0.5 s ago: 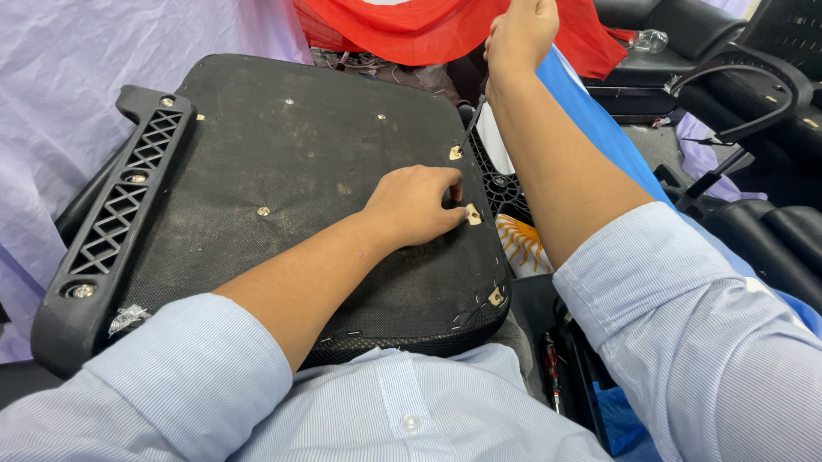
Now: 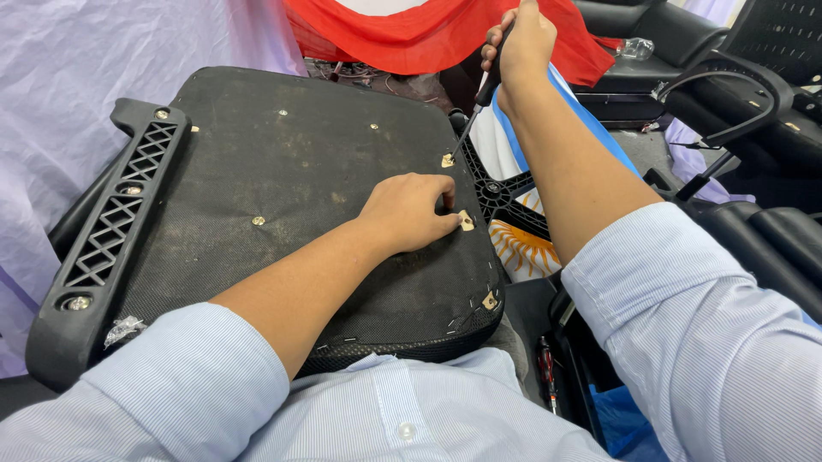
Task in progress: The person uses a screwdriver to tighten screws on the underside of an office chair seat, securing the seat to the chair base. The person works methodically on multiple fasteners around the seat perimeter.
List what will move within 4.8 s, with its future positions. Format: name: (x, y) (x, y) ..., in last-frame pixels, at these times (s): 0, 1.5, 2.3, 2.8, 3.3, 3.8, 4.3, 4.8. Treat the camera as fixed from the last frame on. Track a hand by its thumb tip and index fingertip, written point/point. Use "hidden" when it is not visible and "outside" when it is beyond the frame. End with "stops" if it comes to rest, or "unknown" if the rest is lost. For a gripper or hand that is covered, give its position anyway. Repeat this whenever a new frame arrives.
right hand: outside/(508, 25) (531, 10)/(509, 28) outside/(503, 19) (508, 10)/(503, 30) (515, 14)/(510, 31) outside/(508, 25) (516, 4)/(506, 31) (500, 4)/(494, 26)

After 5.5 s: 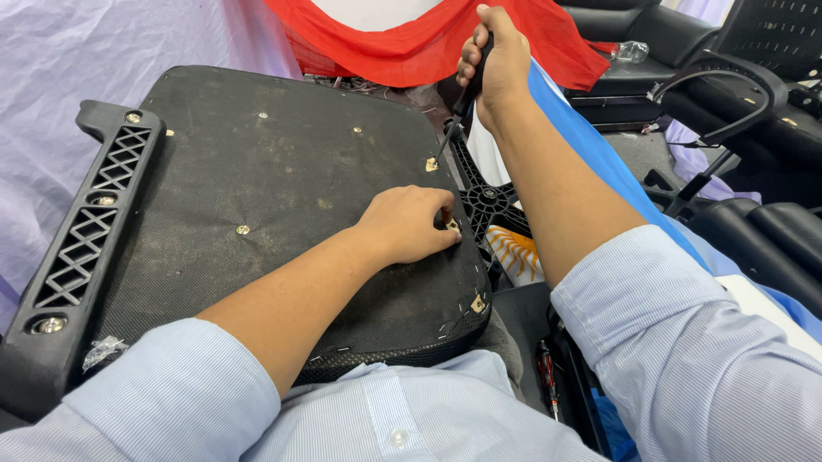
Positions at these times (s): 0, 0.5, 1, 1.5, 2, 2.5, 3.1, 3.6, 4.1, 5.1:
right hand: (487, 13)/(486, 44) (488, 7)/(482, 34) (480, 4)/(460, 22) (493, 17)/(494, 32) (509, 12)/(484, 29) (498, 12)/(481, 28) (507, 11)/(490, 29) (505, 13)/(481, 34) (529, 10)/(507, 31) (515, 6)/(489, 34)

